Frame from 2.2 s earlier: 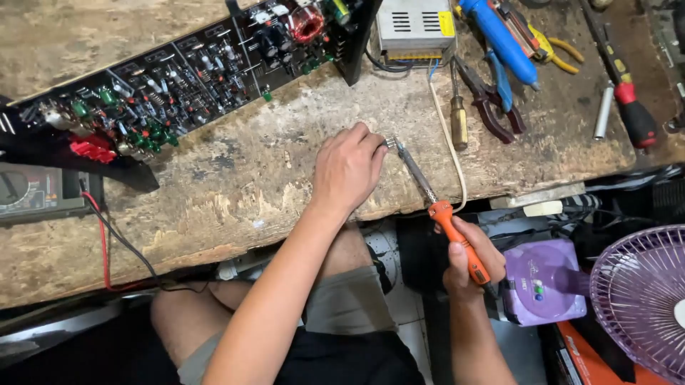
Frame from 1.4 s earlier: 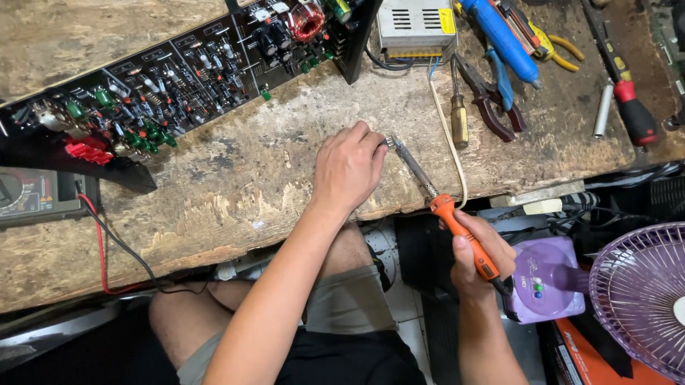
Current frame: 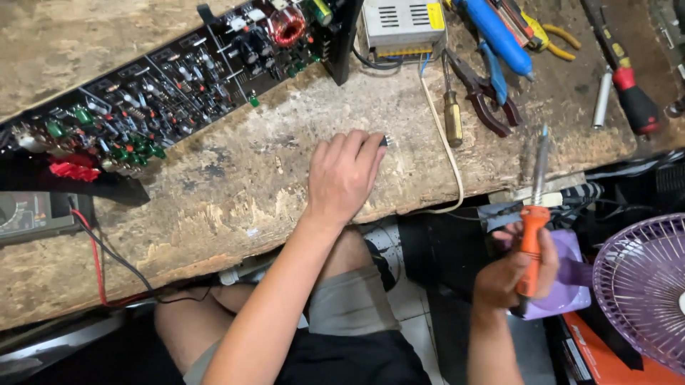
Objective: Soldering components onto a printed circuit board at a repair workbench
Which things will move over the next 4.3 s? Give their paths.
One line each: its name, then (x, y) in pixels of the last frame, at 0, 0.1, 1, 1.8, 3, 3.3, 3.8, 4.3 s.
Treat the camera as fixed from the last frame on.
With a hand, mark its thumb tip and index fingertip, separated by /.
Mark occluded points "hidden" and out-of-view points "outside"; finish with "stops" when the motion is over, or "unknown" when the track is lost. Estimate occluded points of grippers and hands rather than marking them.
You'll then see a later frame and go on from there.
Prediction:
orange-handled soldering iron: (534, 217) (544, 209) (453, 217) (478, 214) outside outside stops
small black transistor: (384, 141) (386, 140) (385, 140) (371, 140) (379, 124) (375, 132) (321, 193) (188, 161)
left hand: (384, 149)/(379, 138) (386, 144)/(382, 137) (384, 147)/(379, 138) (373, 147)/(367, 142) (382, 132)/(375, 123) (378, 141)/(370, 130) (316, 199)/(319, 191) (44, 235)/(15, 235)
right hand: (535, 258)/(549, 229) (548, 253)/(557, 231) (471, 252)/(471, 230) (493, 250)/(498, 230) outside outside (330, 203)/(328, 186) (200, 167)/(205, 149)

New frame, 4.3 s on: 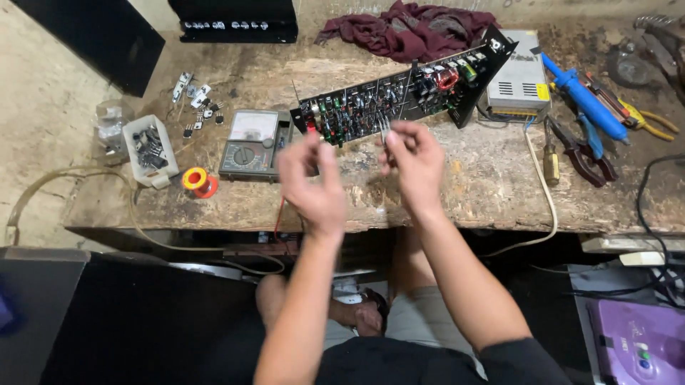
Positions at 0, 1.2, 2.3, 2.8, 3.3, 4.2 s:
green circuit board with black end brackets: (391, 102) (396, 93) stops
small black transistor: (385, 133) (372, 91) (370, 90) (370, 89) (370, 93) (371, 95)
left hand: (328, 143)/(322, 137) (300, 88)/(305, 79) (361, 87)/(351, 84) (364, 86)/(354, 87) stops
right hand: (392, 136)/(395, 128) (378, 88)/(378, 89) stops

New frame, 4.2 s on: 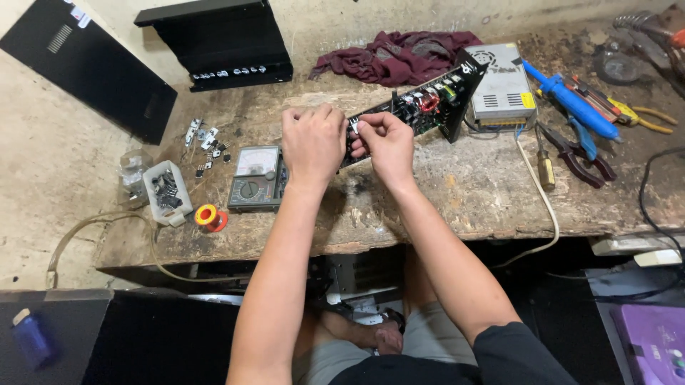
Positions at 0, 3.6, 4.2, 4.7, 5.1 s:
orange-handled soldering iron: (679, 38) outside (437, 240) (441, 224) (449, 254)
green circuit board with black end brackets: (385, 117) (393, 181) stops
yellow and orange solder spool: (210, 217) (205, 227) (385, 275) (380, 263) (361, 231)
left hand: (346, 122)/(340, 124) (222, 215)/(199, 218) (405, 284)/(385, 256) (402, 263)/(380, 249) (364, 228)/(352, 217)
right hand: (361, 123)/(361, 119) (624, 218)/(609, 196) (416, 266)/(425, 258) (425, 252)/(434, 244) (457, 273)/(456, 252)

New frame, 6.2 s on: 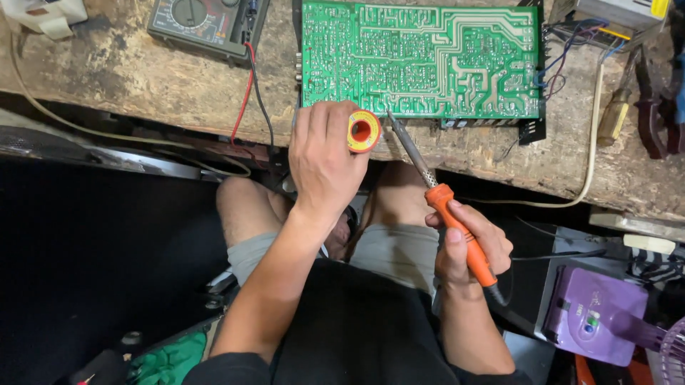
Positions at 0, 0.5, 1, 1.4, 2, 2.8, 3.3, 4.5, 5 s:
orange-handled soldering iron: (439, 197) (446, 201) (590, 105) (588, 114) (572, 196) (422, 229) (414, 224) (430, 228) (428, 224)
yellow and orange solder spool: (362, 132) (348, 128) (139, 72) stops
left hand: (357, 126)/(353, 109) (360, 116)/(334, 96) (158, 45)/(69, 33) (376, 150)/(358, 134) (375, 139)/(359, 140) stops
right hand: (451, 231)/(451, 205) (460, 241)/(463, 213) (531, 137)/(570, 118) (538, 147)/(574, 126) (528, 233)/(555, 212) (434, 269)/(434, 238) (426, 264)/(427, 234) (437, 275)/(435, 238) (439, 272)/(436, 235)

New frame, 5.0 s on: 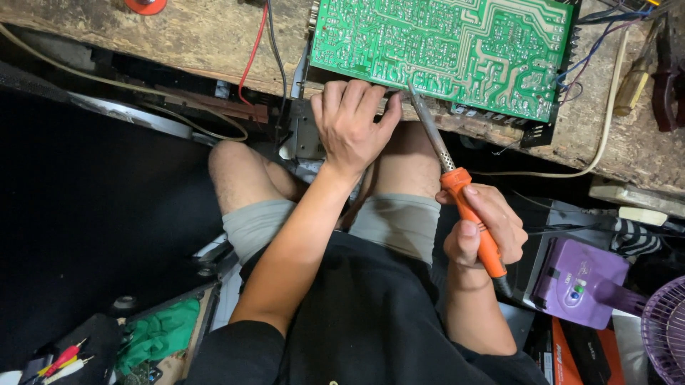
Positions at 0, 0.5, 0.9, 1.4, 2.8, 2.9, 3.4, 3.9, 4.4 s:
orange-handled soldering iron: (456, 181) (460, 181) (506, 176) (501, 153) (456, 177) (457, 177) (451, 175) (455, 171) (467, 180)
yellow and orange solder spool: (144, 4) (144, 4) (144, 4) (174, 27) (368, 74) (371, 76) (371, 73) (376, 72) (372, 78)
left hand: (395, 93)/(383, 95) (397, 94)/(382, 94) (273, 73)/(266, 65) (211, 35)/(179, 35) (372, 85)/(355, 58) (373, 87)/(356, 60) (371, 81)/(358, 59) (377, 80)/(364, 55) (371, 90)/(356, 62)
right hand: (466, 228)/(462, 193) (471, 228)/(469, 194) (519, 224)/(522, 194) (468, 209)/(490, 170) (456, 214)/(458, 187) (457, 214)/(456, 187) (451, 209)/(450, 183) (458, 207)/(455, 181) (482, 215)/(479, 189)

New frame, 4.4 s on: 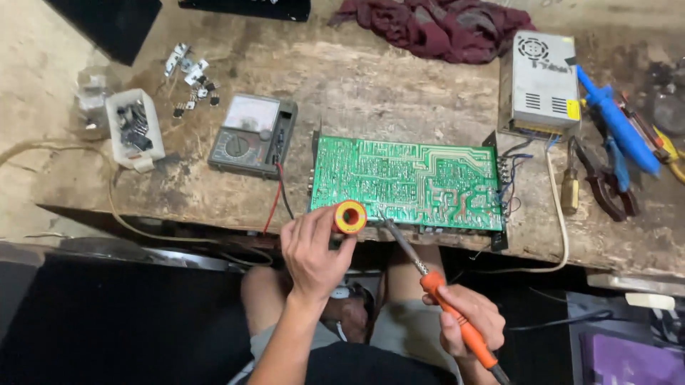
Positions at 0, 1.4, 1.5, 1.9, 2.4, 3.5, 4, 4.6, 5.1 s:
orange-handled soldering iron: (432, 282) (441, 268) (442, 266) (472, 266) outside hidden hidden hidden hidden
yellow and orange solder spool: (349, 217) (362, 211) (362, 210) (308, 207) (187, 178) (194, 175) stops
small black transistor: hidden hidden hidden hidden hidden hidden hidden (213, 102) (455, 262)
left hand: (351, 224)/(336, 210) (362, 216)/(352, 202) (363, 216)/(352, 202) (320, 206)/(298, 200) (207, 173)/(182, 180) (179, 172)/(150, 167) (177, 103)/(165, 96) (245, 107)/(242, 104) (450, 262)/(447, 260)
right hand: (449, 311)/(444, 288) (465, 291)/(457, 271) (466, 289)/(458, 270) (501, 298)/(493, 274) outside unknown

